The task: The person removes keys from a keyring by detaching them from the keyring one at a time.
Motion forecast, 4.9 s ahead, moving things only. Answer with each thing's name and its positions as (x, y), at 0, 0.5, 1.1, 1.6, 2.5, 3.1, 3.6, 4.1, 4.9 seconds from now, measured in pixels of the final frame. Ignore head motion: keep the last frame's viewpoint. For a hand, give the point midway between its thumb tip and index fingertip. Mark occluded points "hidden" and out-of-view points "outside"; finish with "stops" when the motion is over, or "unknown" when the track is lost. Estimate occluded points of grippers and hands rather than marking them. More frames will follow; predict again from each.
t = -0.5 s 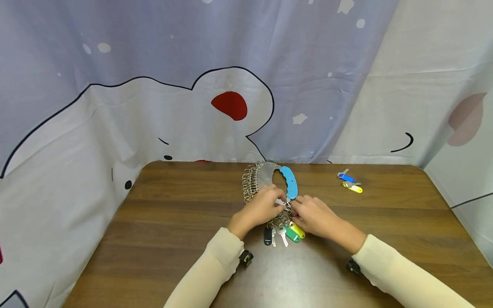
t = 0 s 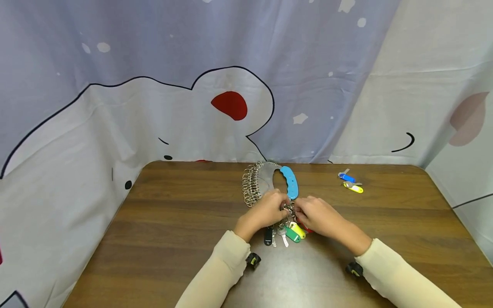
key with red tag: (301, 225) (301, 222) (301, 218) (298, 216) (297, 216) (295, 215) stops
right hand: (295, 212) (292, 207) (289, 205) (287, 203) stops

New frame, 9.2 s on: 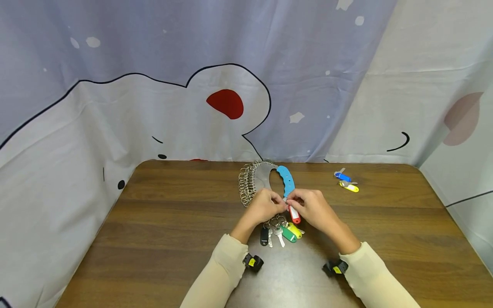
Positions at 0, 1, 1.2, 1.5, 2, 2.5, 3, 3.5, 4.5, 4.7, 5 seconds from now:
key with red tag: (294, 214) (296, 213) (295, 214) (296, 214) (298, 214) (298, 215) (296, 215) (296, 214) (305, 193) (307, 189) hidden
right hand: (283, 200) (284, 200) (284, 200) (284, 200) (285, 200) (283, 201) (283, 200) (284, 198) (302, 183) (305, 182) unknown

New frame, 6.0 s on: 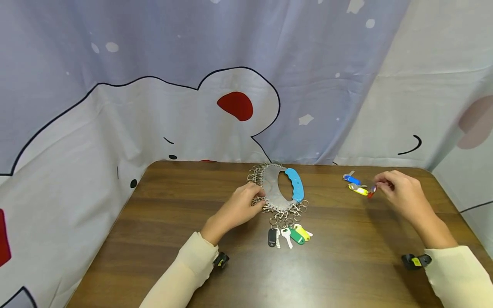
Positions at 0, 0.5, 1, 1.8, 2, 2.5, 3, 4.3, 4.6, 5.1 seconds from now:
key with red tag: (372, 192) (373, 196) (360, 197) stops
key with yellow tag: (303, 233) (303, 233) (303, 233) (303, 233) (303, 233) (303, 233) (303, 235) (297, 224) (300, 224) (296, 221)
left hand: (262, 197) (251, 200) (254, 205) (258, 209) (259, 207) (265, 207) (274, 212) (286, 215) (288, 210) (286, 205)
right hand: (370, 182) (364, 186) (349, 190) (329, 196) (314, 204) (293, 224) (289, 226) (293, 212) (295, 210) (292, 207)

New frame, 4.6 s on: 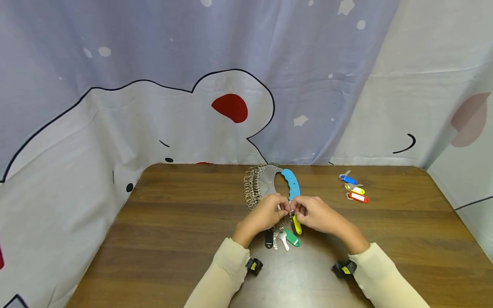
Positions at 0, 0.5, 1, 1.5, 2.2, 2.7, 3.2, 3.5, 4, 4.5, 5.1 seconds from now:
key with yellow tag: (297, 224) (293, 222) (286, 219) (289, 219) (287, 221) (291, 216) stops
right hand: (291, 211) (288, 208) (283, 207) (281, 209) (281, 210) (284, 206) stops

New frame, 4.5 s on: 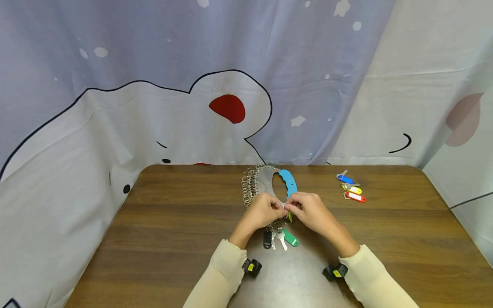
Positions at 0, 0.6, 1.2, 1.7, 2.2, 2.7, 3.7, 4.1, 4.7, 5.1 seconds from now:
key with yellow tag: (290, 217) (290, 216) (298, 208) (303, 201) (308, 198) (322, 192) (366, 196) (374, 204) (360, 206) (354, 204)
left hand: (281, 212) (281, 214) (280, 214) (285, 221) (285, 212) (278, 203) (253, 206) (249, 209) (251, 213) (253, 216)
right hand: (282, 206) (284, 205) (294, 197) (299, 192) (305, 188) (320, 182) (361, 188) (366, 196) (350, 201) (344, 200)

